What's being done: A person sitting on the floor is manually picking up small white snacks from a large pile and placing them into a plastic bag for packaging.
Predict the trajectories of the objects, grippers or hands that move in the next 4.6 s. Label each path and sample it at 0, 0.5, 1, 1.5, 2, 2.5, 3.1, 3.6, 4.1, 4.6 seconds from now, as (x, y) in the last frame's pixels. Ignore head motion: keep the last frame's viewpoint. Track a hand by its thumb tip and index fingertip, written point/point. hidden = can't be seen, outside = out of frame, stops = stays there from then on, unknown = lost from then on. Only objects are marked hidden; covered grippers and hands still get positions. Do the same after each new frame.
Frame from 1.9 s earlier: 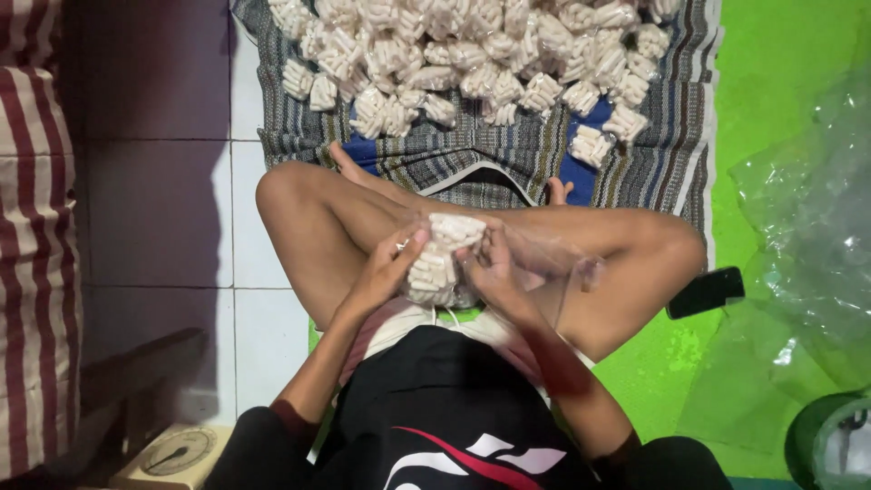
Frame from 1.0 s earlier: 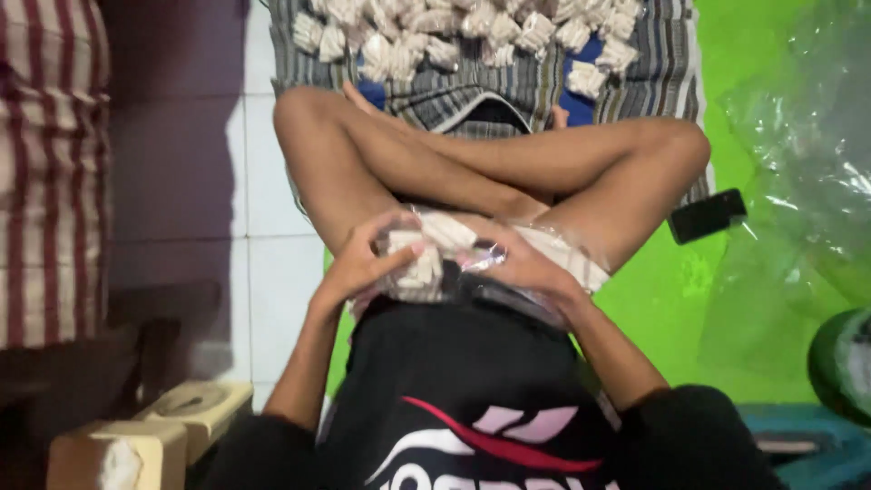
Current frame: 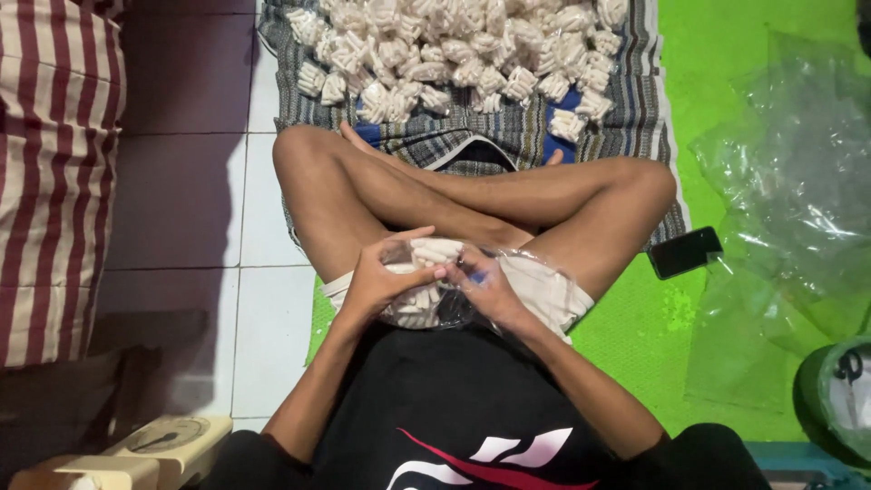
clear plastic bag of snack packets: (463, 284) (460, 283) (463, 280) (474, 285) (478, 284) (483, 287) (480, 270) (486, 224) (487, 198) (487, 197)
small white snack packet: (435, 252) (430, 248) (452, 247) (421, 254) (424, 251) (425, 257) (417, 230) (443, 174) (423, 173) (410, 165)
small white snack packet: (566, 125) (566, 125) (566, 125) (566, 125) (566, 125) (566, 125) (566, 125) (566, 125) (566, 125) (567, 182)
left hand: (447, 280)/(435, 237) (450, 277)/(438, 229) (442, 281)/(433, 236) (446, 277)/(430, 246) (451, 281)/(438, 238) (452, 279)/(445, 237) (448, 244)/(436, 219) (439, 174)/(448, 164) (429, 178)/(425, 174) (413, 169)/(419, 166)
right hand: (438, 269)/(444, 281) (433, 279)/(434, 281) (462, 269)/(467, 249) (443, 282)/(449, 265) (444, 276)/(448, 260) (444, 275)/(449, 262) (452, 260)/(438, 253) (461, 201)/(462, 176) (516, 203)/(497, 204) (573, 185)/(594, 193)

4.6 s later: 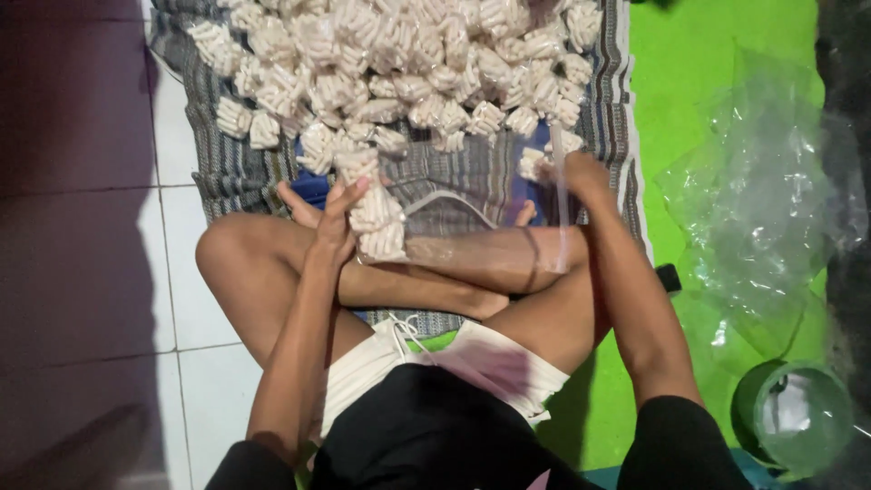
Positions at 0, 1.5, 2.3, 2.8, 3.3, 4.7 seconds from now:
clear plastic bag of snack packets: (456, 207) (484, 247) (499, 254) (484, 274) (488, 262) (489, 279)
small white snack packet: (357, 167) (402, 202) (423, 217) (414, 236) (410, 230) hidden
small white snack packet: (538, 165) (465, 223) (477, 226) (462, 263) (476, 241) (450, 256)
left hand: (364, 180)/(367, 161) (421, 210)/(405, 186) (458, 266)/(416, 177) (431, 243)/(411, 196) (433, 244)/(411, 198) (462, 284)/(418, 209)
right hand: (543, 165)/(563, 169) (462, 250)/(465, 211) (474, 245)/(463, 217) (478, 286)/(479, 278) (478, 265)/(468, 248) (463, 269)/(459, 228)

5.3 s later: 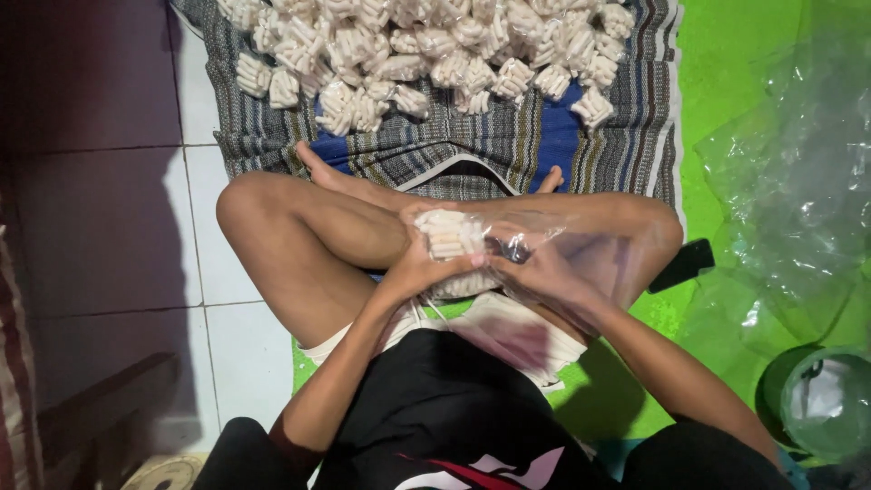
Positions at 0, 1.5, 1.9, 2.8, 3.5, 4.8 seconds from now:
clear plastic bag of snack packets: (509, 259) (509, 251) (498, 251) (501, 260) (492, 267) (474, 181)
small white snack packet: (453, 237) (441, 221) (435, 218) (443, 231) (433, 235) hidden
left hand: (496, 267)/(446, 209) (466, 237)/(441, 196) (464, 237)/(440, 194) (481, 266)/(445, 213) (469, 271)/(445, 222) (375, 94)/(351, 129)
right hand: (487, 266)/(486, 232) (481, 258)/(473, 242) (478, 261)/(465, 236) (471, 242)/(470, 230) (457, 259)/(460, 248) (684, 131)/(702, 85)

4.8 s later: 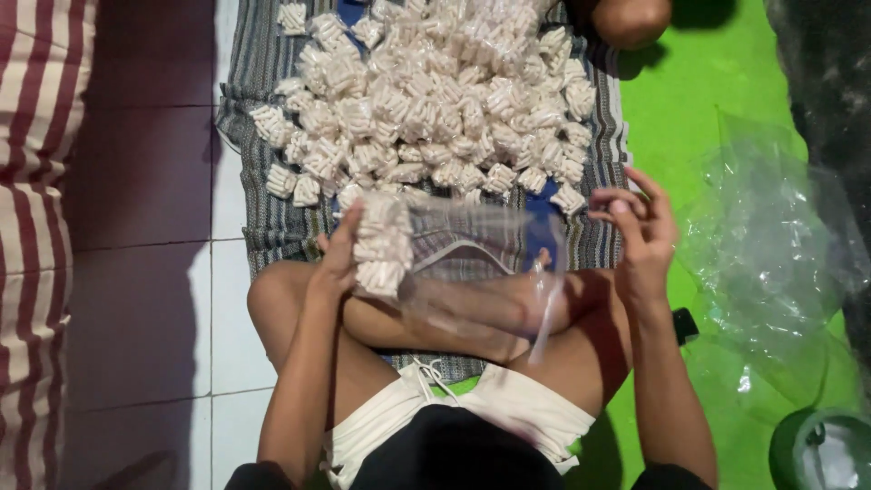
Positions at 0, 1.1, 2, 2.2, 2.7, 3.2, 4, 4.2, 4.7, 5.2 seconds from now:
clear plastic bag of snack packets: (456, 263) (453, 269) (471, 275) (472, 273) (462, 270) (465, 287) (457, 273) (461, 281) (461, 283) (430, 256)
small white snack packet: hidden hidden hidden hidden hidden (494, 211) (475, 201) (493, 217) hidden hidden
left hand: (369, 197)/(348, 226) (425, 295)/(427, 260) (459, 314)/(448, 256) (460, 311)/(460, 277) (450, 332)/(451, 314) (456, 286)/(458, 258) (421, 288)/(446, 221) (421, 263)/(435, 202) (426, 252)/(448, 202) (481, 269)/(511, 230)
right hand: (612, 210)/(618, 176) (509, 265)/(511, 245) (472, 202)/(465, 177) (457, 207)/(447, 182) (496, 199)/(487, 184) (531, 230)/(523, 202) (487, 226)/(493, 197) (514, 239)/(510, 215) (489, 291)/(480, 272) (489, 301)/(494, 284)

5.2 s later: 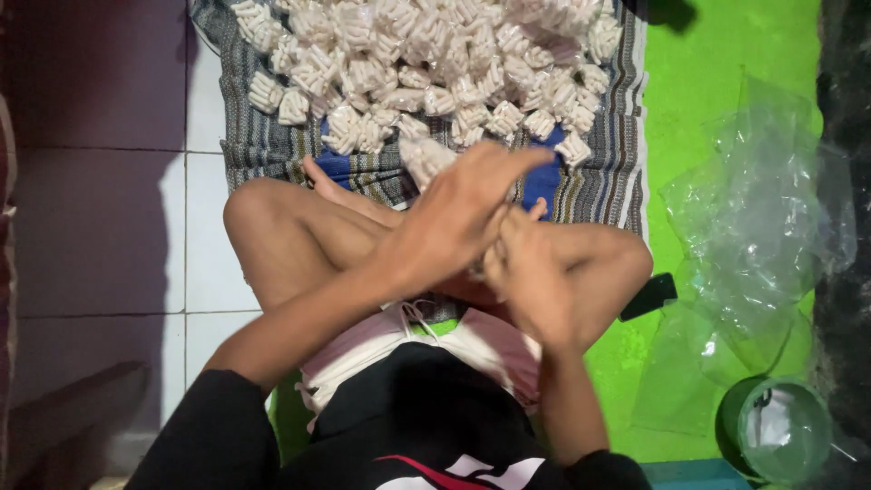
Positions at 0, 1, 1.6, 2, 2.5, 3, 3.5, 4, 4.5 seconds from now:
clear plastic bag of snack packets: (438, 174) (446, 215) (438, 224) (429, 206) (430, 203) (440, 199) (433, 189) (419, 177) (421, 167)
small white snack packet: hidden (439, 235) (425, 216) (415, 213) (404, 218) (422, 203) (405, 199) (391, 181) (385, 167)
left hand: (497, 195)/(542, 152) (429, 227)/(409, 191) (418, 181)/(405, 187) (385, 176)/(387, 180) (399, 166)/(397, 167) (399, 163)/(401, 169) (387, 158)/(408, 165) (353, 137)/(393, 141) (339, 140)/(366, 127)
right hand: (495, 234)/(502, 216) (434, 263)/(447, 236) (431, 225)/(440, 208) (412, 232)/(425, 207) (407, 240)/(406, 188) (424, 219)/(433, 190) (413, 209)/(413, 184) (402, 207)/(398, 185) (514, 247)/(513, 246)

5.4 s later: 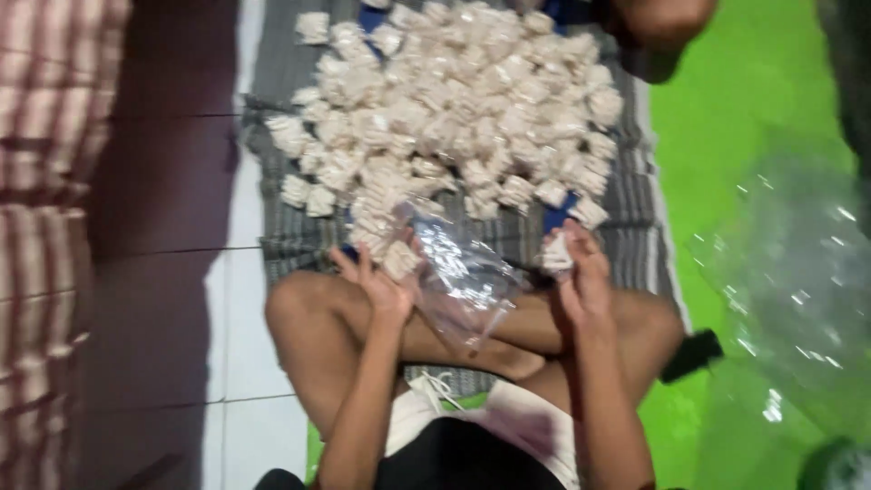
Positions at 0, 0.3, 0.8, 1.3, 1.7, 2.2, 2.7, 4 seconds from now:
small white snack packet: (399, 260) (400, 259) (394, 257) (395, 255) (398, 248) (401, 265) (402, 279) (398, 257)
small white snack packet: (557, 252) (554, 254) (538, 191) (516, 223) (516, 211) (580, 165) (500, 295) (486, 274)
left hand: (360, 243)/(335, 246) (359, 243)/(340, 237) (362, 243)/(330, 244) (361, 233)/(326, 232) (356, 233)/(333, 225) (362, 241)/(372, 232) (371, 255)/(331, 255) (361, 238)/(334, 236)
right hand: (575, 231)/(574, 215) (619, 248)/(587, 236) (568, 189)/(541, 183) (539, 211)/(515, 214) (538, 206)/(521, 208) (632, 164)/(604, 143) (578, 239)/(561, 228) (526, 210)/(522, 198)

